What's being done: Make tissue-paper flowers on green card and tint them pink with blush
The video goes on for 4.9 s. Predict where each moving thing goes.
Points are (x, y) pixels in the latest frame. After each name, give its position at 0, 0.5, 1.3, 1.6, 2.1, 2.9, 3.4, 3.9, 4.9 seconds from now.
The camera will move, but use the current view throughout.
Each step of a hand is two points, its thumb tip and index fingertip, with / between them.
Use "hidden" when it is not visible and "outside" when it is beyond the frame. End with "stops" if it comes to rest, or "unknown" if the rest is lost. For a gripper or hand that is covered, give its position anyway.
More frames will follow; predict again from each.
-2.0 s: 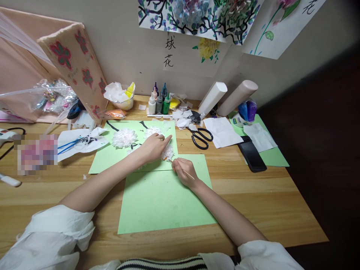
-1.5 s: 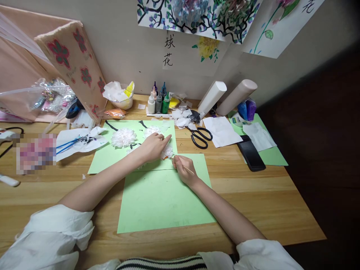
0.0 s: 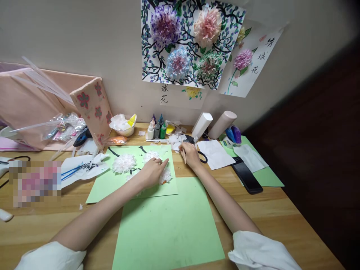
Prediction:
wooden craft stick tool: (183, 155) (197, 161) (185, 183) (185, 193) (185, 193) (186, 181) (183, 184) (180, 210) (199, 193)
small white tissue square: hidden (181, 158) (159, 195) (159, 195) (159, 195) (159, 195) (159, 195) (159, 195) (176, 185)
left hand: (158, 173)/(169, 160) (159, 168)/(168, 155) (162, 166)/(167, 158) (161, 167)/(168, 158) (161, 168)/(168, 159) (162, 168)/(168, 159) (163, 169)/(169, 159) (161, 169)/(168, 159) (172, 189)/(169, 189)
right hand: (183, 150)/(180, 151) (185, 157)/(190, 157) (176, 179)/(181, 182) (180, 187)/(181, 198) (177, 186)/(179, 195) (178, 171)/(177, 185) (176, 174)/(177, 186) (168, 201)/(172, 209) (195, 180)/(193, 196)

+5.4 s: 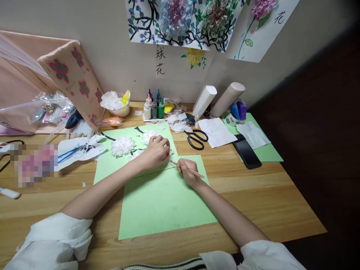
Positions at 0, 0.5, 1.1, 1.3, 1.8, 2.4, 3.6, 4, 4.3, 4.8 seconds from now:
wooden craft stick tool: (188, 170) (183, 167) (184, 160) (185, 162) (190, 158) (194, 156) (185, 164) (184, 170) (180, 168) (180, 166)
left hand: (170, 154)/(167, 155) (161, 141)/(168, 138) (166, 143)/(170, 137) (166, 143)/(170, 138) (164, 138)/(167, 138) (163, 124)/(162, 127) (167, 158)/(166, 159) (166, 153)/(165, 154) (166, 153)/(166, 152) (161, 138)/(170, 132)
right hand: (181, 160)/(182, 173) (173, 160)/(177, 170) (176, 151)/(177, 163) (177, 152)/(178, 164) (185, 147)/(184, 161) (191, 145)/(187, 159) (177, 155)/(176, 167) (175, 162)/(177, 173) (172, 161)/(174, 170) (172, 159)/(174, 169)

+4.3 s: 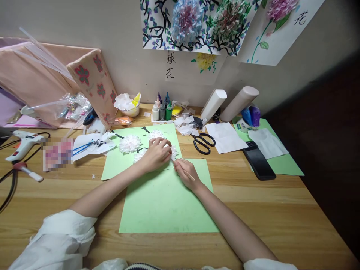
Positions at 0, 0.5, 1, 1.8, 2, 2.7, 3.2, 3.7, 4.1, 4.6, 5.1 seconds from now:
wooden craft stick tool: (183, 170) (183, 168) (186, 169) (193, 174) (193, 174) (194, 172) (183, 172) (183, 171) (184, 175) (183, 171) (184, 166)
left hand: (171, 153)/(171, 153) (167, 139)/(176, 133) (168, 141)/(179, 134) (174, 138)/(179, 138) (177, 139)/(184, 136) (175, 134)/(183, 130) (165, 170)/(166, 175) (167, 170)/(170, 172) (167, 165)/(172, 164) (165, 144)/(170, 145) (168, 141)/(176, 136)
right hand: (175, 163)/(177, 172) (176, 160)/(177, 170) (178, 159)/(179, 171) (188, 163)/(185, 175) (188, 162)/(185, 175) (189, 161)/(185, 174) (174, 165)/(175, 175) (175, 163)/(175, 173) (176, 167)/(177, 177) (176, 163)/(176, 172) (178, 157)/(177, 169)

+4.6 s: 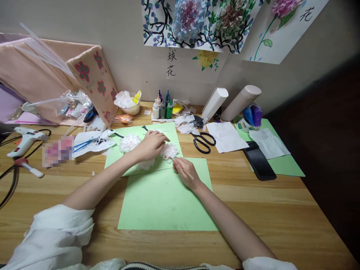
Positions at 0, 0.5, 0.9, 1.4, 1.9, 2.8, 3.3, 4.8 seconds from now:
wooden craft stick tool: (183, 170) (184, 165) (184, 174) (183, 169) (185, 166) (194, 170) (194, 170) (188, 172)
small white tissue square: hidden hidden hidden hidden hidden hidden (184, 119) (171, 165)
left hand: (165, 143)/(170, 144) (168, 140)/(176, 135) (168, 139)/(175, 136) (167, 141)/(175, 137) (167, 141)/(177, 135) (186, 127)/(185, 126) (188, 117)/(184, 121) (171, 157)/(169, 158)
right hand: (175, 161)/(175, 171) (177, 156)/(177, 167) (177, 166)/(177, 177) (176, 161)/(176, 171) (177, 156)/(177, 167) (190, 159)/(185, 172) (190, 159)/(185, 172) (181, 161)/(179, 174)

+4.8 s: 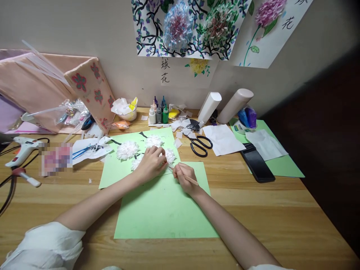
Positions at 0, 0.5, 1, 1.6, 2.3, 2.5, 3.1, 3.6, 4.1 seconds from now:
wooden craft stick tool: (184, 176) (182, 173) (185, 172) (185, 178) (181, 173) (183, 171) (190, 175) (191, 176) (191, 182)
small white tissue square: (178, 143) (178, 143) (178, 143) (178, 143) (178, 143) (178, 143) (178, 144) (167, 168) (166, 175)
left hand: (167, 162)/(166, 163) (170, 145)/(171, 145) (173, 141)/(173, 139) (174, 144)/(174, 140) (175, 144)/(173, 142) (174, 144)/(174, 142) (177, 142)/(174, 142) (167, 169)/(164, 167) (167, 171)/(165, 170)
right hand: (177, 166)/(176, 179) (174, 164)/(173, 176) (178, 161)/(176, 174) (176, 166)/(175, 178) (173, 163)/(173, 175) (174, 160)/(174, 172) (186, 163)/(182, 176) (187, 164)/(182, 179) (189, 172)/(183, 186)

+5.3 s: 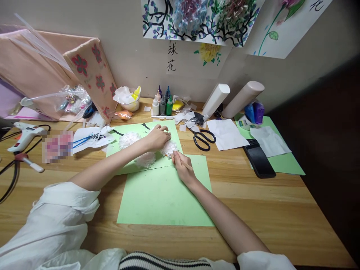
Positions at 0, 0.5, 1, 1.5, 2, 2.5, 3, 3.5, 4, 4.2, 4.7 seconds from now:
wooden craft stick tool: (183, 163) (188, 170) (190, 169) (183, 169) (187, 170) (179, 168) (180, 166) (180, 167) (180, 167) (183, 168) (177, 168)
small white tissue square: hidden (182, 127) (183, 127) (165, 151) (168, 161) hidden hidden hidden hidden hidden hidden
left hand: (167, 140)/(169, 144) (171, 134)/(169, 138) (180, 125)/(178, 126) (167, 145)/(162, 148) (165, 153)/(164, 155) (166, 151)/(163, 152) (177, 138)/(174, 132) (177, 139)/(174, 134) (178, 140)/(175, 136) stops
right hand: (176, 152)/(175, 164) (180, 155)/(178, 167) (184, 156)/(180, 168) (175, 160)/(173, 172) (180, 159)/(176, 171) (171, 161)/(170, 169) (171, 157)/(171, 167) (172, 158)/(171, 168) (171, 157)/(171, 168) (175, 157)/(174, 169) (169, 158)/(170, 168)

